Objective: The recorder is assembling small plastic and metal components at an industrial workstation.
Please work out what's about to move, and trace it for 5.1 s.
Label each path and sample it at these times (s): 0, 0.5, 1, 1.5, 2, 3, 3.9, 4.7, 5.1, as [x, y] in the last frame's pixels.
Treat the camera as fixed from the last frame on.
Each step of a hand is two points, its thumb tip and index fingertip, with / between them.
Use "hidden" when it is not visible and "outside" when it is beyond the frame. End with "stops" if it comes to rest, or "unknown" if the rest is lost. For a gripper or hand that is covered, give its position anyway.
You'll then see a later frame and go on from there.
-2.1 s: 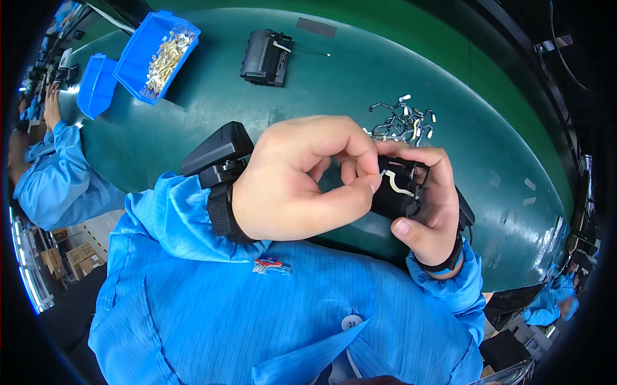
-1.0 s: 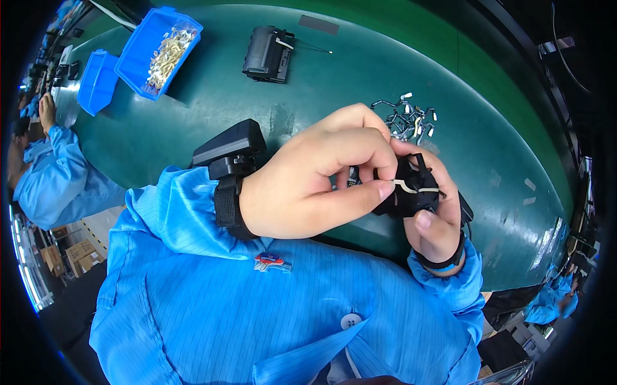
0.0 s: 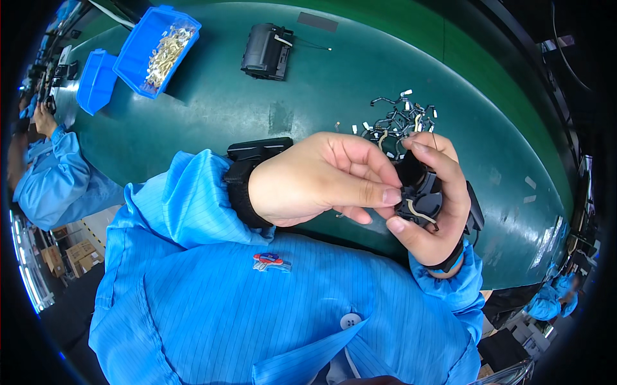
black plastic housing: [418, 188] [421, 186] [421, 183] [419, 190] [418, 190] [414, 191] [412, 192] [402, 200] [397, 202]
cream ribbon cable: [417, 213] [427, 205] [430, 204] [428, 213] [427, 209] [420, 212] [423, 210] [401, 221] hidden
left hand: [389, 196]/[393, 188] [386, 198]/[392, 180] [384, 205]/[394, 187] [383, 209]/[390, 193] [380, 194]/[389, 187] [378, 194]/[390, 187] [372, 204]/[389, 191] [368, 213]/[394, 213] [369, 209]/[378, 201]
right hand: [389, 222]/[412, 152] [392, 216]/[417, 144] [393, 223]/[408, 145] [389, 222]/[411, 144] [387, 219]/[404, 148] [383, 225]/[395, 153] [398, 233]/[389, 157] [381, 211]/[397, 170] [371, 204]/[390, 172]

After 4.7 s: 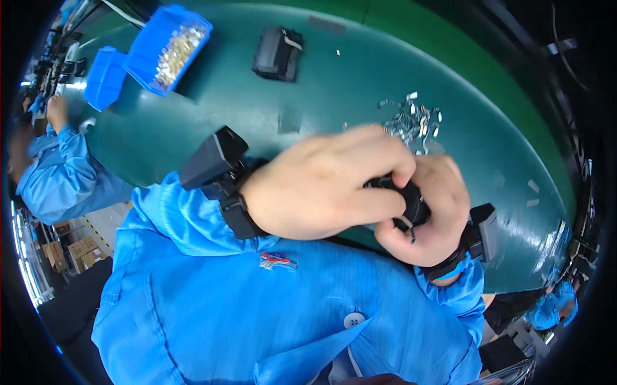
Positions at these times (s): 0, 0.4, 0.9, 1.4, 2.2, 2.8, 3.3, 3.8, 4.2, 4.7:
black plastic housing: [407, 201] [403, 204] [402, 198] [408, 185] [393, 167] [411, 173] [394, 200] [390, 201] [413, 171] [407, 167]
black ribbon cable: hidden hidden hidden hidden hidden hidden hidden [400, 180] [435, 187] [422, 179]
left hand: [375, 214]/[400, 213] [375, 210]/[385, 202] [393, 190]/[389, 180] [393, 180]/[399, 162] [407, 197]/[404, 180] [403, 190]/[406, 187] [163, 68]/[164, 62] [363, 193]/[391, 138] [399, 194]/[423, 154] [390, 205]/[416, 156]
right hand: [387, 212]/[403, 173] [377, 206]/[396, 174] [382, 217]/[410, 153] [379, 196]/[421, 155] [428, 183]/[422, 169] [422, 191]/[423, 173] [410, 189]/[407, 175] [410, 203]/[405, 188] [419, 213]/[443, 143] [413, 198]/[423, 195]

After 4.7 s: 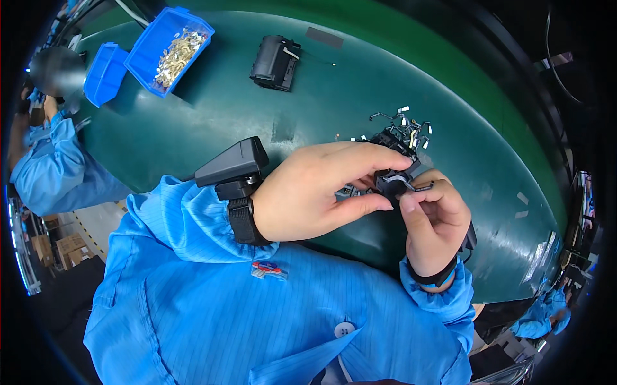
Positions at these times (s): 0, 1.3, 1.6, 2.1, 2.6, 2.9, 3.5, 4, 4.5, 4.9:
black plastic housing: [395, 173] [390, 172] [388, 173] [386, 176] [388, 174] [387, 171] [384, 192] [377, 188] [385, 192] [383, 194]
black ribbon cable: [410, 186] [396, 185] [394, 185] [391, 186] [392, 186] [391, 185] [396, 206] [391, 201] [404, 197] [399, 200]
left hand: [378, 211]/[405, 163] [371, 185]/[391, 167] [367, 183]/[388, 167] [357, 184]/[375, 166] [368, 184]/[381, 174] [368, 188]/[380, 176] [371, 202]/[386, 179] [380, 208]/[389, 179] [369, 189]/[392, 174] [372, 197]/[386, 181]
right hand: [401, 205]/[411, 202] [395, 200]/[404, 198] [394, 199]/[404, 198] [392, 199]/[401, 196] [394, 200]/[403, 197] [396, 197]/[405, 196] [369, 221]/[407, 162] [372, 212]/[396, 162] [367, 220]/[406, 152] [365, 220]/[398, 156]

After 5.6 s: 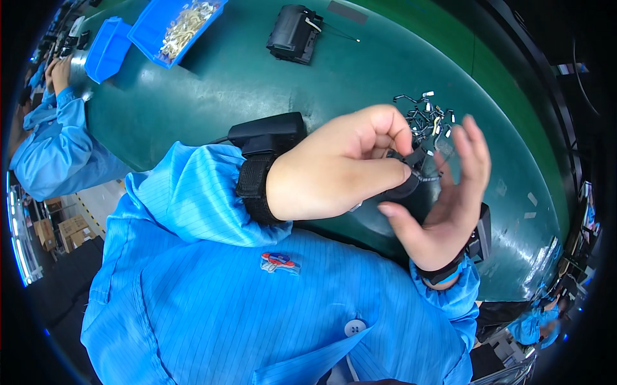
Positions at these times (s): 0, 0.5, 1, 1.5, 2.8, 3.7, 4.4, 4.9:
black plastic housing: [405, 175] [402, 177] [402, 179] [405, 184] [407, 165] outside outside outside
left hand: [402, 181]/[407, 161] [392, 189]/[402, 168] [392, 194]/[402, 172] [397, 195]/[407, 169] [382, 166]/[412, 147] outside [342, 113]/[357, 102] [376, 150]/[390, 148]
right hand: [390, 200]/[457, 133] [420, 199]/[428, 194] [423, 195]/[429, 194] [416, 196]/[430, 178] [397, 194]/[435, 143] [425, 150]/[477, 105] [428, 160]/[439, 123] [421, 164]/[419, 147]

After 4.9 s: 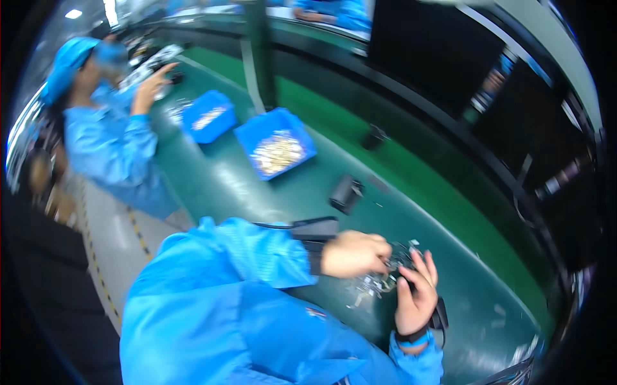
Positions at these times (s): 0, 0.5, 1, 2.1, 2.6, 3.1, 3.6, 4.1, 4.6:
black ribbon cable: [369, 252] [374, 256] [376, 279] [388, 291] [390, 286] [394, 284] [391, 287] [387, 290] [385, 287]
left hand: [374, 274]/[383, 274] [354, 260]/[365, 257] [365, 283]/[374, 282] [383, 299]/[411, 275] [383, 297]/[410, 272] [387, 282]/[409, 252] [289, 133]/[276, 107] [315, 145]/[312, 123] [377, 292]/[385, 284]
right hand: [401, 284]/[401, 274] [376, 284]/[382, 267] [376, 289]/[380, 284] [392, 295]/[394, 294] [395, 294]/[395, 290] [400, 293]/[400, 290] [396, 291]/[399, 291] [393, 294]/[395, 294] [390, 294]/[393, 291]

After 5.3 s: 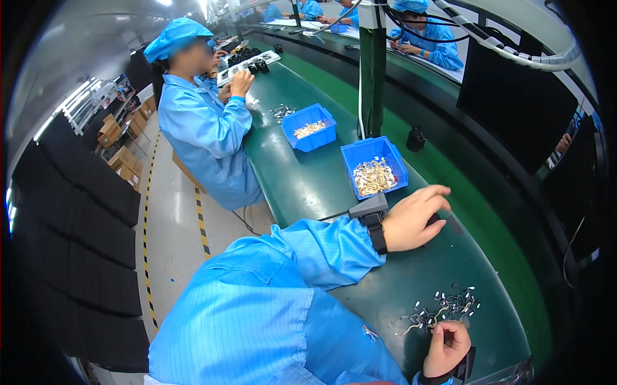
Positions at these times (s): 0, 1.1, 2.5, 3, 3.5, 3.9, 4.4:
black plastic housing: [431, 218] [438, 316] [426, 319] [426, 320] [426, 319] [430, 321] [439, 328]
left hand: [442, 226]/[448, 208] [435, 325]/[465, 294] [436, 317]/[440, 302] [436, 316]/[439, 302] [432, 322]/[436, 308] [436, 319]/[440, 305] [437, 314]/[437, 314]
right hand: [441, 330]/[442, 332] [429, 335]/[466, 308] [411, 337]/[449, 312] [412, 339]/[451, 313] [414, 341]/[452, 313] [417, 340]/[455, 309] [419, 343]/[460, 307]

